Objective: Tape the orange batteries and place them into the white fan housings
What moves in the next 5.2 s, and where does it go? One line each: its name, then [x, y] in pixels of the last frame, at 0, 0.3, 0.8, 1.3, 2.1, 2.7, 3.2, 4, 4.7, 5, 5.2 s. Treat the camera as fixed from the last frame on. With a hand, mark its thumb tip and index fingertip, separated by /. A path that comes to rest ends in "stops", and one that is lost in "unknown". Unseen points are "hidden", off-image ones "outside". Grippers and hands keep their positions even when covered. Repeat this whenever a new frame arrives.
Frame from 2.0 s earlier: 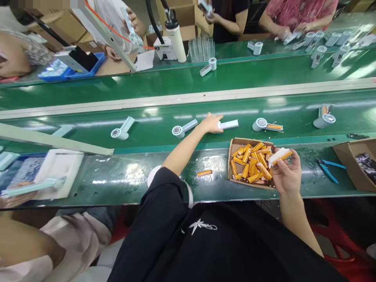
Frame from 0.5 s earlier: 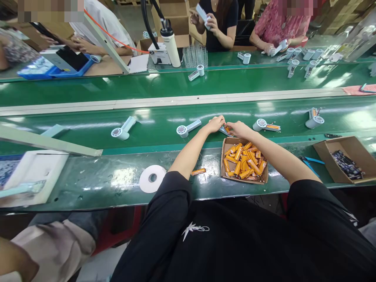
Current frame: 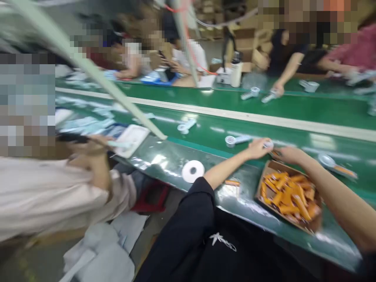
white tape roll: [193, 171] [190, 169] [210, 168] [190, 164] [214, 176] [219, 172] [219, 182] [203, 172] stops
orange battery: [293, 159] [323, 168] stops
white fan housing: [286, 155] [313, 161] stops
orange battery: [232, 183] [232, 183] [232, 183] [232, 183] [238, 173] [239, 171] [297, 162] [315, 171] [275, 152] [269, 155] [273, 156]
white fan housing: [236, 140] [236, 140] [236, 140] [236, 140] [236, 140] [236, 140] [236, 140] [268, 149] [266, 152] [267, 153] [270, 152]

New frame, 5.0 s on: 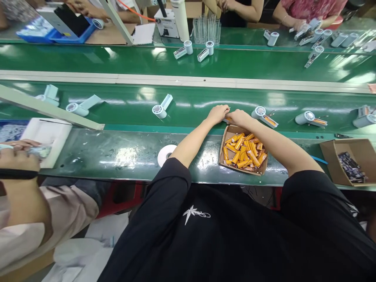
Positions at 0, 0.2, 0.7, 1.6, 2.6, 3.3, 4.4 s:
white tape roll: [167, 155] [167, 155] [170, 157] [178, 147] [200, 170] [199, 159] [181, 157]
white fan housing: [226, 118] [228, 116] [218, 115] stops
orange battery: hidden hidden hidden hidden [211, 151] [210, 153] [229, 126]
white fan housing: [162, 107] [162, 107] [162, 107] [162, 107] [162, 107] [162, 107] [191, 105]
left hand: [227, 111]/[228, 112] [227, 108]/[228, 108] [167, 175]/[171, 163] [181, 162]/[179, 150] [193, 190]/[200, 175] [192, 170]/[206, 167] [198, 113]/[194, 109]
right hand: [226, 123]/[227, 119] [224, 122]/[225, 117] [270, 149]/[268, 149] [228, 147]/[228, 143] [226, 166]/[230, 165] [217, 162]/[215, 153] [230, 130]/[239, 117]

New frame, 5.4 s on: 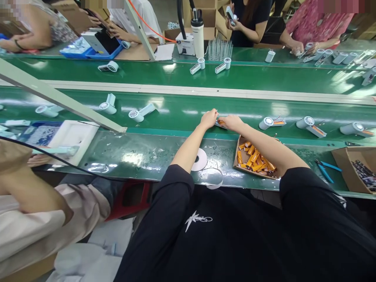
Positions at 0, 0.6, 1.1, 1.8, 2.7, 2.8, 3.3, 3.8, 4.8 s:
white tape roll: [199, 160] [199, 160] [199, 160] [199, 160] [199, 160] [199, 160] [199, 160] [196, 158] [182, 149]
orange battery: [278, 123] [283, 125] [286, 126] [272, 148] [261, 152] [260, 151] [264, 154] [264, 114] [272, 125]
white fan housing: [270, 123] [270, 123] [276, 124] [262, 145] [253, 149] [251, 148] [255, 150] [257, 111] [271, 119]
orange battery: [222, 122] [228, 124] [233, 126] [260, 126] stops
white fan housing: [216, 121] [222, 121] [227, 123] [252, 123] stops
left hand: [216, 113]/[218, 115] [224, 121]/[221, 122] [226, 124]/[224, 123] [250, 144]/[248, 143] [245, 144]/[245, 147] [244, 142]/[243, 145] [248, 144]/[246, 145] [197, 166]/[195, 156] [190, 162]/[183, 153]
right hand: [220, 127]/[219, 122] [248, 110]/[245, 107] [279, 130]/[277, 125] [256, 153]/[256, 144] [259, 156]/[256, 158] [261, 156]/[259, 159] [259, 158]/[259, 153] [263, 109]/[266, 109] [231, 159]/[231, 161]

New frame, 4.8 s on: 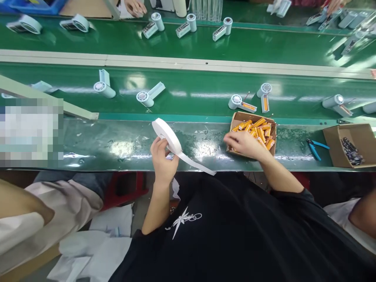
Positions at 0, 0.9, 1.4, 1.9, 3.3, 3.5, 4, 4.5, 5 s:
white tape roll: [167, 136] [207, 141] [207, 143] [209, 143] [214, 141] [222, 162] [195, 143] stops
orange battery: hidden hidden [243, 133] [246, 129] [255, 128] [292, 109] [293, 118] hidden [193, 95]
white fan housing: [149, 96] [149, 96] [149, 96] [149, 96] [149, 96] [149, 96] [185, 92] [192, 102] [194, 101]
left hand: [179, 150]/[170, 140] [203, 158]/[207, 147] [203, 158]/[207, 147] [205, 158]/[210, 148] [215, 154]/[219, 143] [208, 169]/[222, 165] [188, 101]/[185, 94] [193, 100]/[193, 102] [195, 94]/[196, 97]
right hand: [224, 143]/[224, 146] [236, 134]/[235, 127] [239, 138]/[233, 130] [242, 132]/[241, 131] [237, 135]/[248, 125] [286, 116]/[289, 110] [281, 124]/[296, 116] [211, 101]/[214, 86] [202, 106]/[197, 97]

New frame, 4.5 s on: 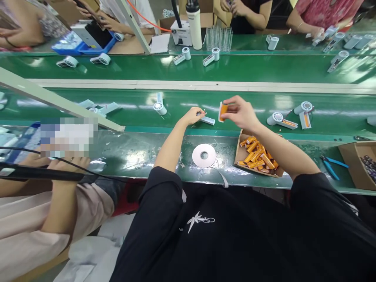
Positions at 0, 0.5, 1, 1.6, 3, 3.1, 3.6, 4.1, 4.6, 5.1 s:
white tape roll: [204, 155] [204, 155] [204, 155] [204, 155] [208, 154] [209, 154] [213, 156] [215, 157] [217, 152] [227, 156]
orange battery: [223, 111] [205, 115] [212, 122] [259, 122] stops
white fan housing: [204, 118] [206, 117] [209, 117] [214, 119] [237, 119] stops
orange battery: hidden hidden hidden hidden [254, 131] [247, 140] [243, 150] [244, 146] [241, 153] [254, 136]
left hand: [204, 115]/[204, 117] [206, 111]/[207, 113] [212, 109]/[211, 109] [213, 117]/[211, 110] [212, 166]/[210, 158] [213, 166]/[211, 158] [215, 167]/[215, 159] [211, 168]/[217, 162] [210, 163]/[222, 159] [229, 174]/[232, 164]
right hand: [220, 118]/[223, 105] [212, 121]/[208, 113] [214, 121]/[211, 116] [225, 121]/[227, 119] [260, 125]/[257, 122] [260, 132]/[257, 132] [241, 156]/[236, 153] [235, 157]/[231, 146] [235, 157]/[231, 142] [259, 134]/[264, 123]

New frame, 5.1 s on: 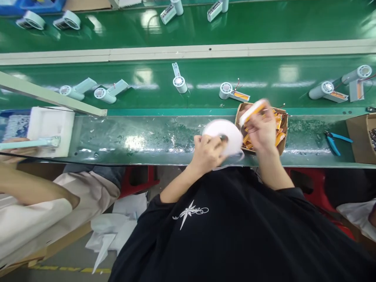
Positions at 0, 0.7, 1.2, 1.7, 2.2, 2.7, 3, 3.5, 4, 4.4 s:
white tape roll: [223, 138] [198, 138] [198, 138] [198, 138] [198, 138] [199, 140] [198, 129] [191, 130] [203, 135] [205, 132]
orange battery: [253, 112] [241, 124] [203, 79] [203, 86] [203, 90] [211, 88] stops
white fan housing: [179, 81] [187, 75] [193, 89] [196, 88] [198, 87] [202, 87] stops
orange battery: hidden hidden hidden hidden hidden hidden hidden [243, 123] [247, 112] [230, 128]
left hand: [226, 157]/[228, 146] [199, 92]/[192, 85] [193, 88]/[196, 88] [197, 82]/[199, 82] [200, 84]/[203, 83] [197, 148]/[199, 136] [197, 143]/[197, 133] [197, 143]/[192, 134] [195, 146]/[204, 140] [195, 142]/[210, 137]
right hand: [259, 111]/[265, 96] [252, 124]/[259, 100] [206, 88]/[201, 75] [209, 92]/[202, 86] [207, 98]/[203, 92] [249, 118]/[252, 125] [217, 151]/[217, 146] [241, 126]/[241, 123] [248, 123]/[246, 111] [227, 138]/[226, 121]

